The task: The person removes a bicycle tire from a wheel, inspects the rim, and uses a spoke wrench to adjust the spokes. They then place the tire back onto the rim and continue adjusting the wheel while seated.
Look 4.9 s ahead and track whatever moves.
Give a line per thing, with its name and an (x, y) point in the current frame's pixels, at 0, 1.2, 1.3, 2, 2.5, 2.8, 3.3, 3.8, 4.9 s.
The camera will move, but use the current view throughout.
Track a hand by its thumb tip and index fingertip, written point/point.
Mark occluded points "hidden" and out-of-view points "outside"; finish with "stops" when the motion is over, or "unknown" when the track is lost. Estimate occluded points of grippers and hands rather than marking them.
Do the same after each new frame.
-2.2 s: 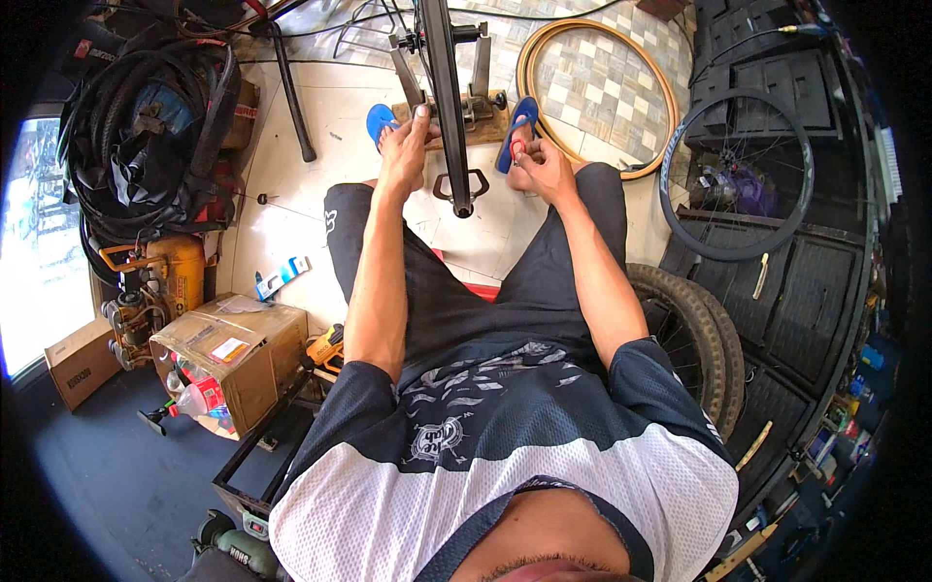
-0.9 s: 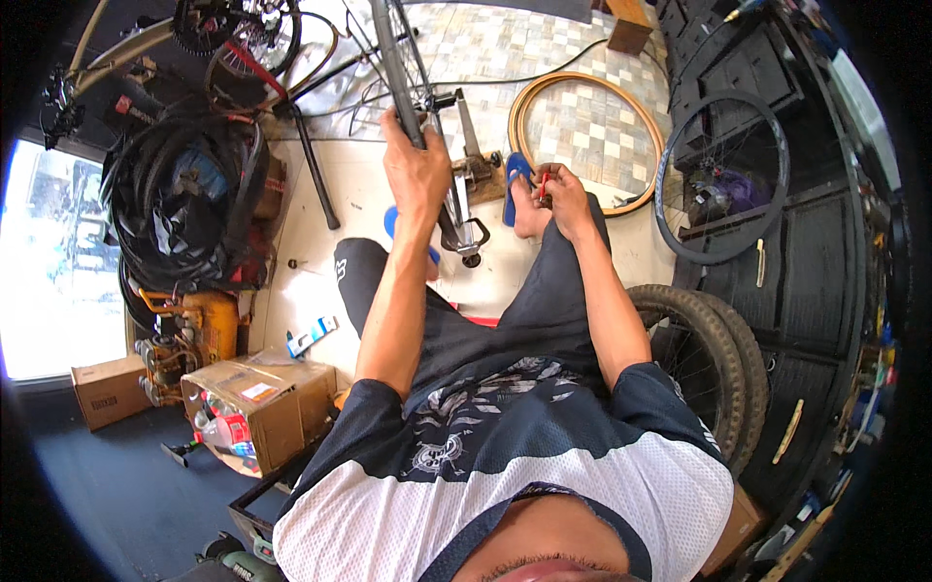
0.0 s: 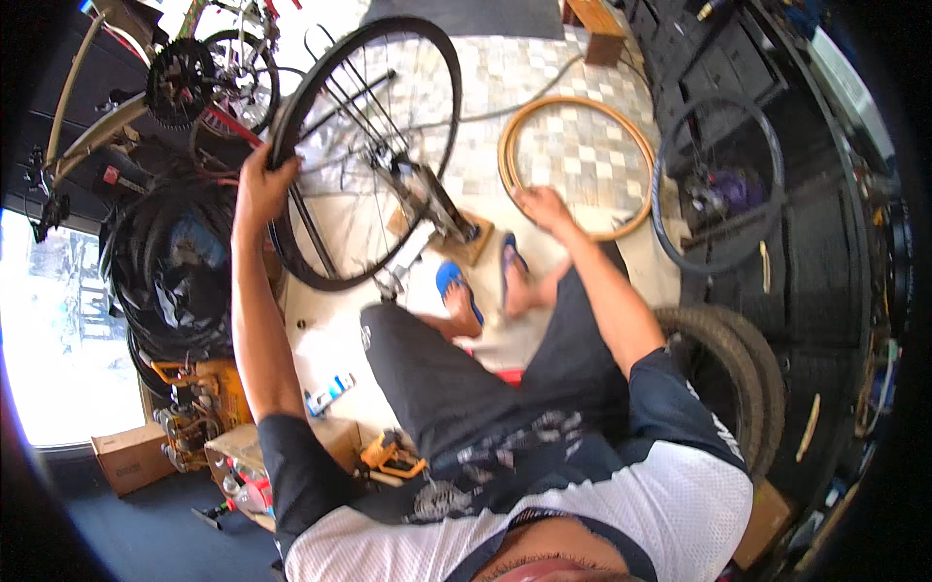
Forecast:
black spoked bicycle wheel: (379, 153) (374, 47) (371, 33) outside (498, 27) (493, 77) (492, 100) stops
metal truing stand with wooden base: (431, 221) (434, 242) (434, 242) (434, 242) (434, 242) hidden hidden hidden hidden
left hand: (297, 159)/(291, 148) (317, 64)/(311, 75) (312, 48)/(306, 60) unknown
right hand: (514, 193)/(521, 208) (544, 190)/(550, 201) (557, 177)/(562, 188) outside/(560, 18) outside/(585, 2) (553, 35)/(570, 50) (545, 59)/(560, 74) (537, 55)/(552, 68) (546, 63)/(561, 79)

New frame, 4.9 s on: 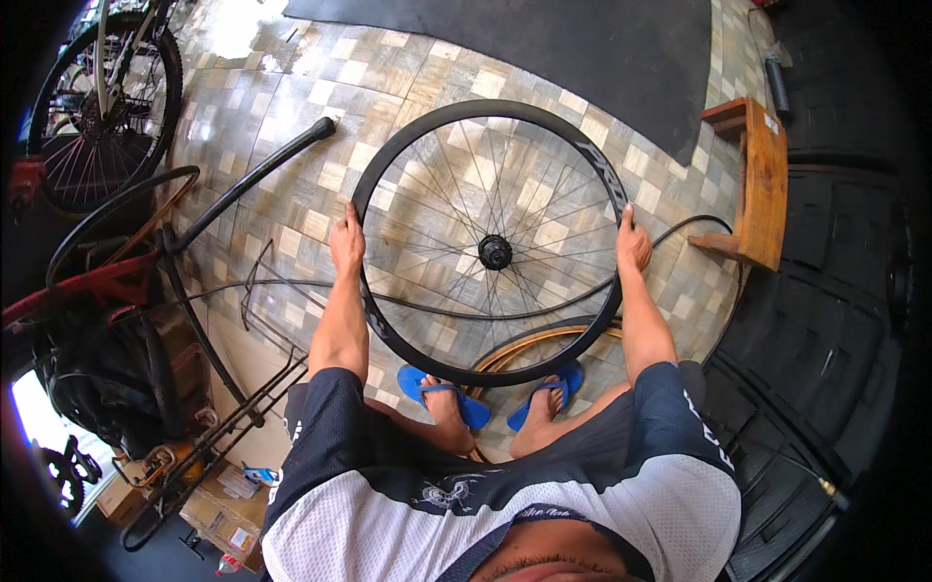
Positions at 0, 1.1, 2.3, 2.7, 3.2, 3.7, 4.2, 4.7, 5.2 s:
black spoked bicycle wheel: (495, 252) (494, 270) (497, 262) (491, 258) (493, 269) (492, 278) (492, 271) stops
left hand: (351, 203)/(352, 224) (344, 250)/(351, 265) (346, 253)/(345, 270) (344, 250)/(345, 264) (345, 248)/(355, 268) (345, 258)/(352, 273) (346, 245)/(355, 262) (348, 243)/(346, 259) (349, 236)/(354, 251)
right hand: (627, 205)/(632, 228) (628, 212)/(631, 234) (637, 273)/(630, 299) (627, 210)/(631, 225) (622, 209)/(627, 231) (620, 217)/(627, 236) (626, 217)/(631, 236) (631, 276)/(630, 294) (632, 217)/(630, 240)

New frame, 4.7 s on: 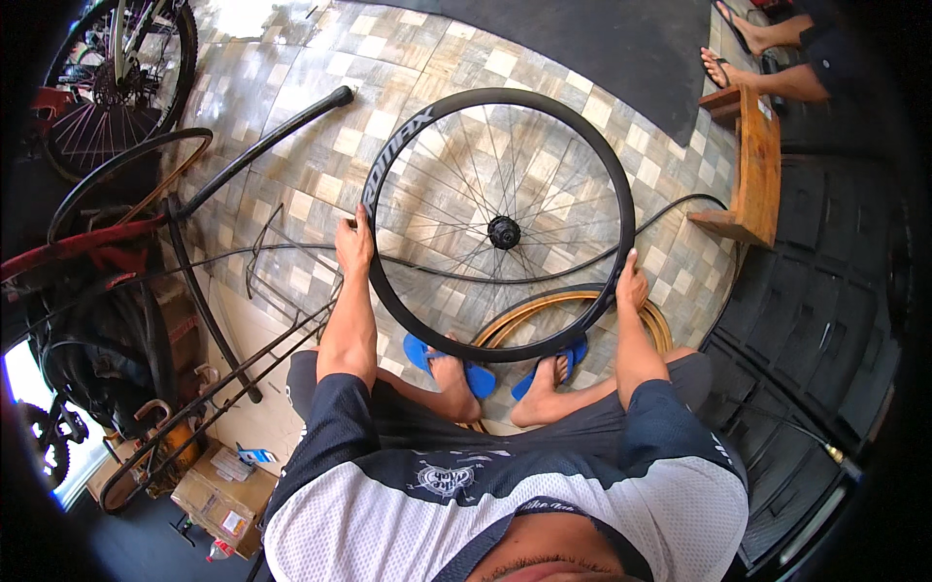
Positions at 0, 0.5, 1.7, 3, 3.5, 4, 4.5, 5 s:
right hand: (633, 249)/(631, 270) (634, 192)/(631, 217) (633, 189)/(634, 209) (637, 187)/(634, 197) (628, 196)/(630, 211) (628, 203)/(631, 218) (629, 203)/(632, 217) (620, 243)/(630, 263)

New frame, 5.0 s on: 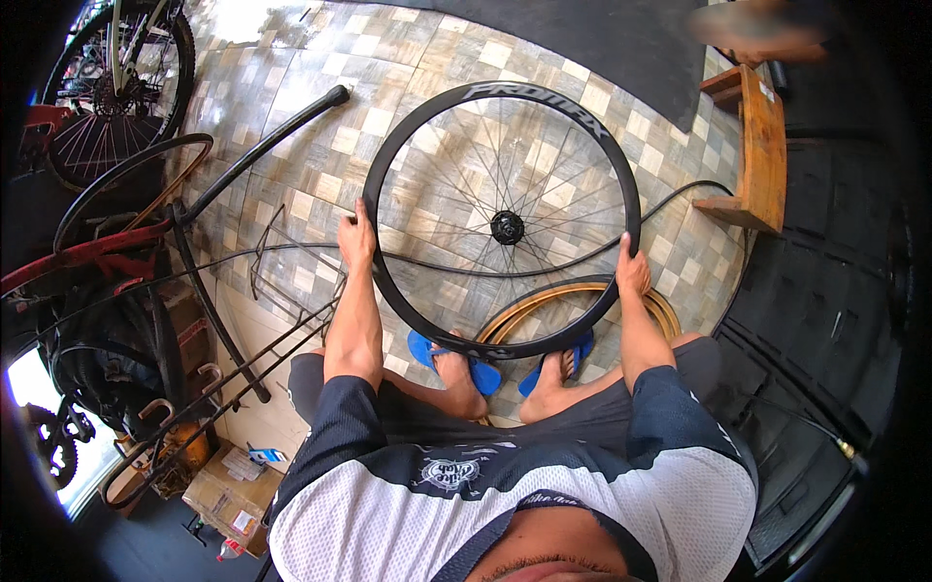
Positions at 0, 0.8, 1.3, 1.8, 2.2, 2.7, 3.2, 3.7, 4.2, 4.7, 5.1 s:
left hand: (360, 197)/(356, 219) (360, 206)/(362, 225) (359, 213)/(362, 231) (360, 209)/(366, 230) (364, 191)/(362, 211) (363, 203)/(366, 219) (364, 200)/(367, 224) (363, 208)/(368, 232) (373, 182)/(370, 203) (373, 202)/(367, 221) (364, 206)/(369, 227)
right hand: (625, 234)/(636, 254) (632, 178)/(638, 200) (631, 190)/(642, 206) (630, 187)/(644, 203) (627, 221)/(641, 237) (634, 177)/(643, 198) (632, 179)/(639, 201) (632, 190)/(640, 206) (639, 190)/(644, 209) (652, 197)/(652, 220) (636, 170)/(642, 191)

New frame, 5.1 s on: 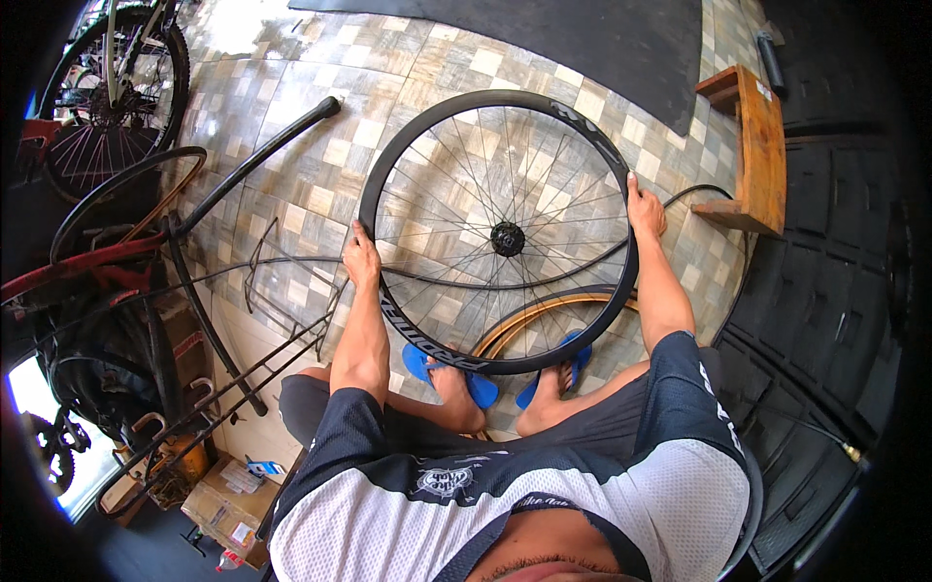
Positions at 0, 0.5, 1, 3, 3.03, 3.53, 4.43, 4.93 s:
left hand: (356, 220)/(362, 242) (352, 216)/(362, 244) (354, 221)/(365, 249) (360, 216)/(366, 246) (360, 217)/(365, 247) (358, 209)/(363, 237) (292, 319)/(291, 306) (344, 540)/(338, 518)
right hand: (631, 174)/(638, 196) (633, 190)/(636, 213) (632, 192)/(636, 212) (638, 203)/(641, 223) (638, 201)/(641, 222) (639, 189)/(642, 209) unknown

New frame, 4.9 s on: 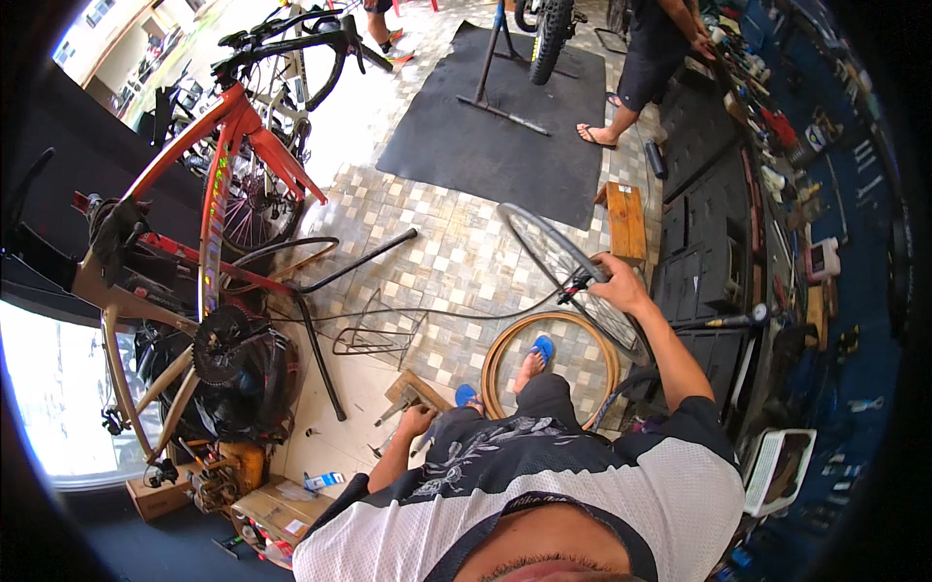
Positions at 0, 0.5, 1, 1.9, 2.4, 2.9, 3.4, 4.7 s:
black spoked bicycle wheel: (577, 281) (565, 346) (585, 395) (578, 442) (491, 441) (470, 423) (493, 484) (397, 495)
metal truing stand with wooden base: (412, 400) (412, 412) (416, 422) (419, 417) (419, 417) (418, 415) (422, 415) (404, 465)
left hand: (435, 405)/(427, 408) (402, 422)/(396, 425) (403, 467)/(396, 471) (420, 529)/(414, 528) (382, 497)/(377, 493) (380, 440)/(367, 433) (404, 447)/(389, 441) (420, 495)/(414, 469)
right hand: (589, 288)/(591, 265) (624, 340)/(629, 323) (628, 400)/(633, 380) (603, 445)/(608, 426) (534, 453)/(544, 441) (525, 460)/(529, 454) (542, 544)/(556, 533) (398, 543)/(401, 533)

